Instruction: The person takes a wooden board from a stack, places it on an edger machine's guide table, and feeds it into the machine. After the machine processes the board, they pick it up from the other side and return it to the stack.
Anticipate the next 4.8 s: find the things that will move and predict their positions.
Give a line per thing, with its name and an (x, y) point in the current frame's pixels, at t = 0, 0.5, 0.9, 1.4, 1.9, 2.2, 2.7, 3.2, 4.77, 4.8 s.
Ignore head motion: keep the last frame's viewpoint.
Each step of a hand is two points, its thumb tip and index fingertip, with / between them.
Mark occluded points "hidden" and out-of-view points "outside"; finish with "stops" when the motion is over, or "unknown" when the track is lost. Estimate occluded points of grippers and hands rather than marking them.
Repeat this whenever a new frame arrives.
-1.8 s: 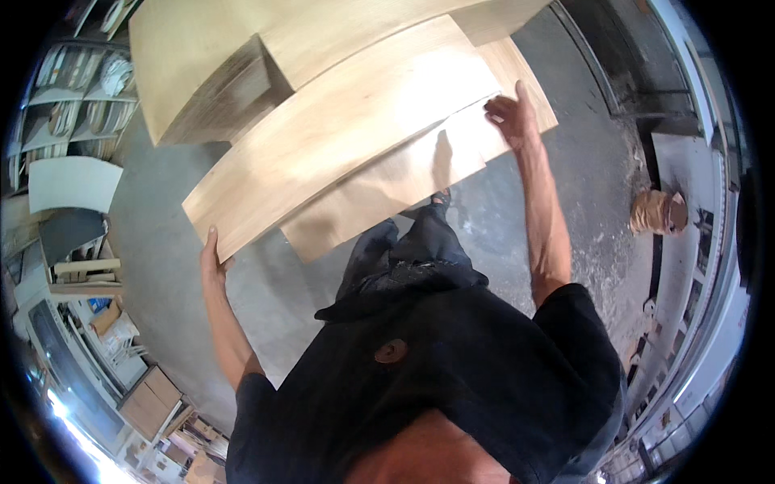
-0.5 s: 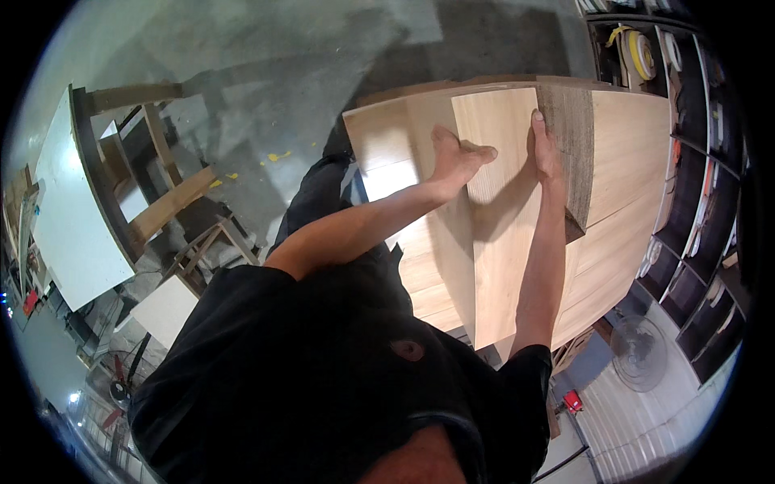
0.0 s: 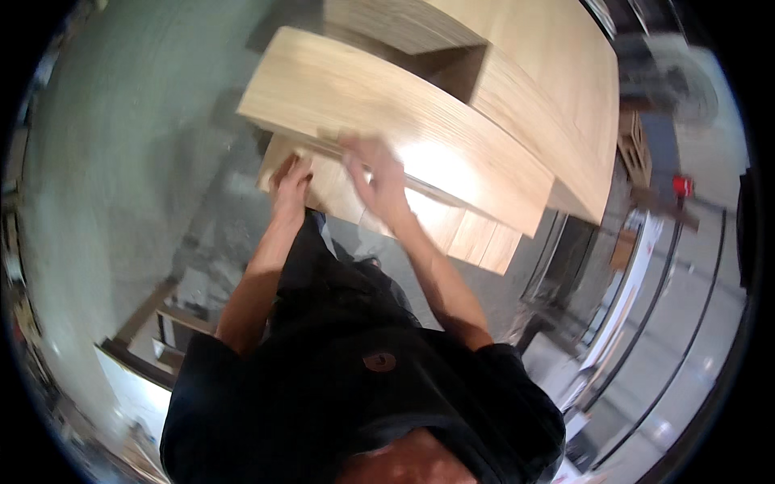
light wood board: hidden hidden hidden (572, 332) (572, 332) (570, 334) (582, 302) (591, 297) stops
light wood board: hidden hidden hidden (494, 429) (494, 429) (494, 429) (494, 429) (494, 429) (563, 328) (564, 327)
left hand: (305, 160)/(303, 153) (382, 238)/(381, 237) (441, 273)/(436, 270) (506, 265)/(501, 261) (543, 262)/(539, 260) (568, 268)/(564, 264) (605, 254)/(608, 247) (603, 257)/(609, 253) (595, 299)/(594, 295) (596, 298)/(595, 294)
right hand: (349, 160)/(347, 141) (424, 311)/(427, 306) (433, 309)/(434, 306) (497, 320)/(493, 316) (565, 341)/(563, 334) (564, 345)/(560, 344) (584, 298)/(579, 297) (598, 282)/(599, 287) (538, 381)/(531, 384) (539, 381)/(532, 383)

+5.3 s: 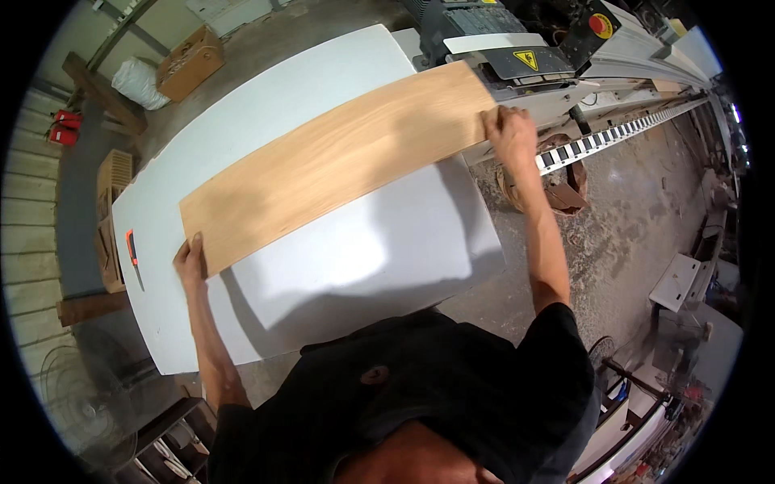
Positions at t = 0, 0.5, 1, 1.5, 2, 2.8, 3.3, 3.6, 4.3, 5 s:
light wood board: (339, 157) (295, 151) (292, 150) (310, 147) (310, 147) (310, 147) (310, 147) (310, 147) (310, 147) hidden
light wood board: hidden (642, 99) (642, 99) (642, 99) (642, 99) (642, 99) (642, 99) (526, 91) (446, 104) (364, 152)
left hand: (198, 235)/(199, 235) (197, 210)/(193, 208) (198, 206)/(184, 197) (198, 190)/(182, 165) unknown
right hand: (486, 114)/(500, 118) (406, 117)/(423, 113) (399, 124)/(421, 114) (430, 179)/(449, 172) (432, 154)/(448, 138) (440, 179)/(455, 170) (468, 156)/(487, 135) (457, 123)/(471, 102) (570, 100)/(581, 101) (517, 117)/(521, 124)

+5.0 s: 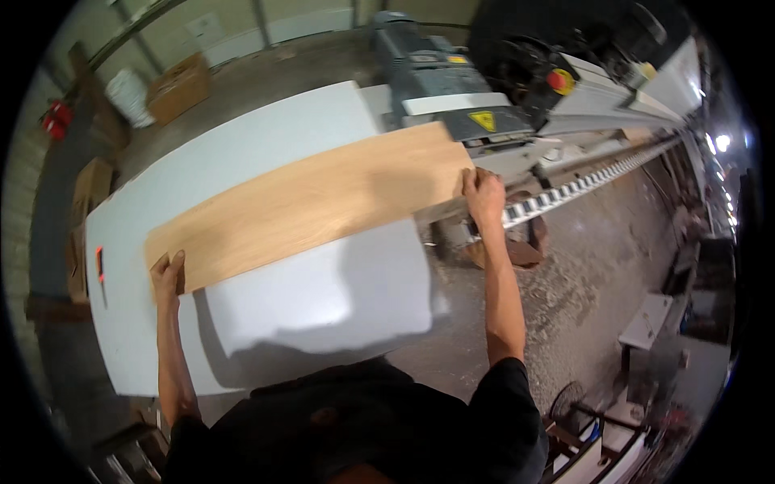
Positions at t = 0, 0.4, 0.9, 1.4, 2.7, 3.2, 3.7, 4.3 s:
light wood board: (315, 200) (302, 186) (257, 226) (258, 225) (306, 205) (336, 176) stops
light wood board: hidden hidden hidden hidden (580, 159) (580, 159) (507, 140) (476, 128)
left hand: (181, 256)/(181, 256) (183, 233)/(176, 233) (198, 241)/(178, 237) (208, 270)/(181, 236) (165, 276)/(163, 274) (237, 251)/(234, 242) (318, 206)/(315, 197) (360, 161)/(344, 159)
right hand: (469, 171)/(473, 178) (435, 162)/(442, 155) (430, 170)/(445, 164) (457, 185)/(462, 179) (411, 213)/(423, 195) (478, 191)/(490, 177) (512, 160)/(521, 149) (551, 142)/(559, 139)

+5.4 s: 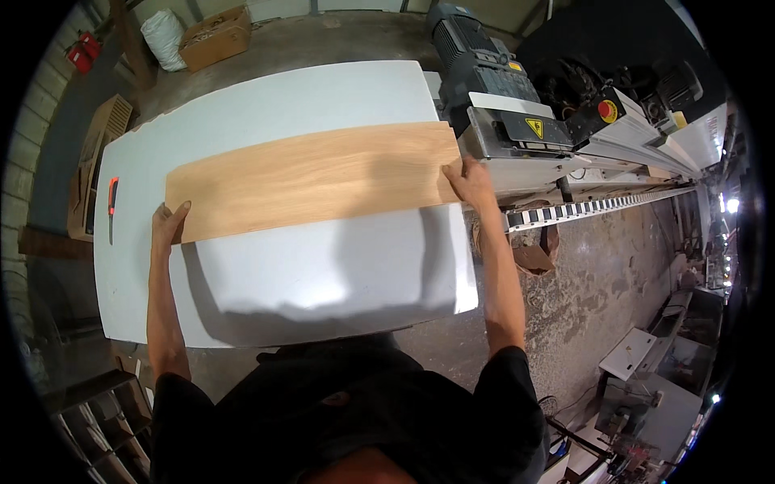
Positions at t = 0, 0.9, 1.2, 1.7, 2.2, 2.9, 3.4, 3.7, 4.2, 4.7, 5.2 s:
bundle of light wood boards: hidden (312, 304) (389, 304) (390, 345) (379, 312) (480, 411) (512, 450) (482, 482) outside outside outside
left hand: (180, 203)/(166, 202) (222, 251)/(227, 220) (294, 250)/(297, 213) (327, 257)/(327, 215) (178, 271)/(172, 239) (508, 355)/(517, 310) (571, 401)/(571, 392) (525, 471)/(525, 464) outside outside outside
right hand: (445, 167)/(461, 163) (515, 367)/(513, 353) (540, 423)/(552, 405) (523, 407)/(531, 381) (501, 339)/(486, 328) (468, 432)/(452, 420) (428, 483)/(417, 468) outside/(384, 464) (323, 469)/(329, 450) (331, 477)/(340, 456) (343, 481)/(353, 460)

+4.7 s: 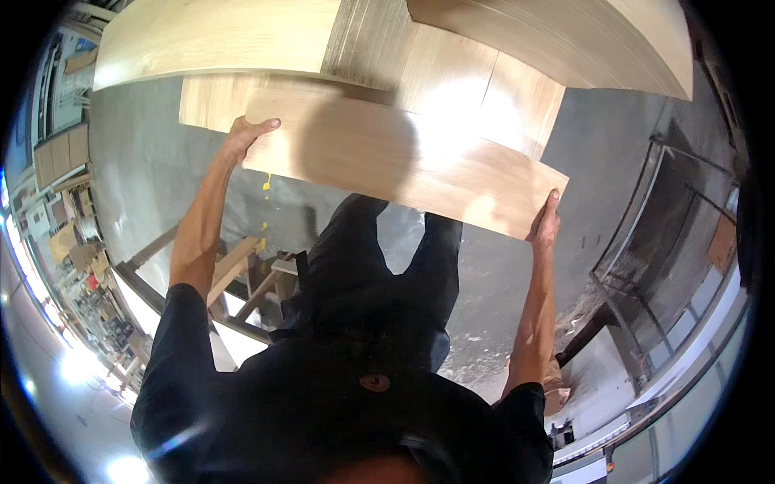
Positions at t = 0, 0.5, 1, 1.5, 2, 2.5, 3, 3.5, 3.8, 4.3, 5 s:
bundle of light wood boards: (406, 157) (391, 159) (395, 146) (373, 136) (366, 133) (384, 141) (388, 152) (376, 128) (387, 120) stops
left hand: (278, 123)/(272, 116) (248, 164)/(259, 157) (296, 142)/(306, 134) (252, 121)/(263, 127) (259, 121)/(270, 126) (216, 107)/(217, 111) (229, 123)/(226, 129) (268, 97)/(248, 96) (330, 165)/(319, 152) (381, 205)/(373, 207) (426, 205)/(418, 206)
right hand: (556, 192)/(541, 200) (527, 193)/(518, 207) (511, 171)/(502, 194) (453, 151)/(459, 168) (460, 156)/(462, 172) (492, 170)/(496, 178) (500, 180)/(505, 191) (511, 187)/(531, 191) (466, 267)/(463, 270) (492, 300)/(488, 298) (506, 297)/(502, 298)

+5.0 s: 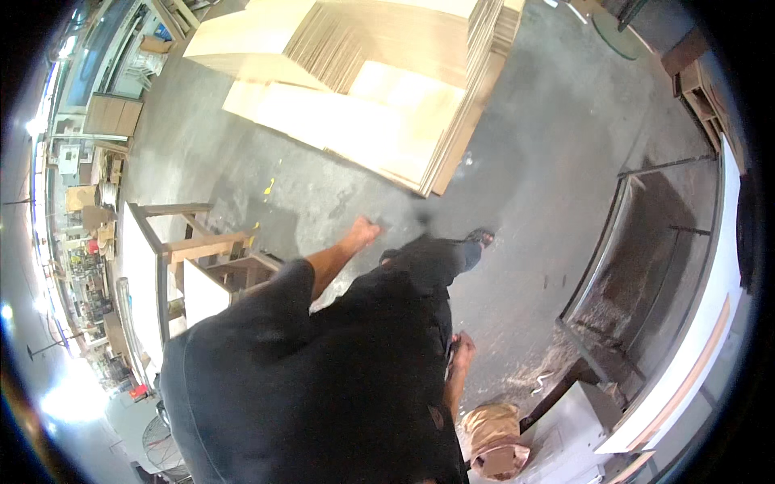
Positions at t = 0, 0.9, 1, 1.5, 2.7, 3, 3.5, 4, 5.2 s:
bundle of light wood boards: (345, 127) (356, 140) (361, 146) (364, 141) (346, 128) (346, 128) hidden hidden hidden
light wood board: hidden hidden hidden hidden (658, 430) (658, 430) (658, 430) (667, 411) (666, 374)
left hand: (383, 220)/(376, 222) (323, 139)/(319, 150) (327, 142)/(321, 155) (339, 134)/(336, 142) (358, 178)/(348, 180) (451, 224)/(452, 225) (679, 309)/(677, 299) (689, 358)/(686, 351) (682, 368)/(681, 363)
right hand: (461, 330)/(457, 331) (501, 238)/(506, 235) (499, 253)/(502, 251) (497, 273)/(501, 271) (481, 314)/(478, 313) (541, 337)/(543, 331) (627, 432)/(624, 423) (646, 408)/(645, 405) (646, 420)/(641, 429)

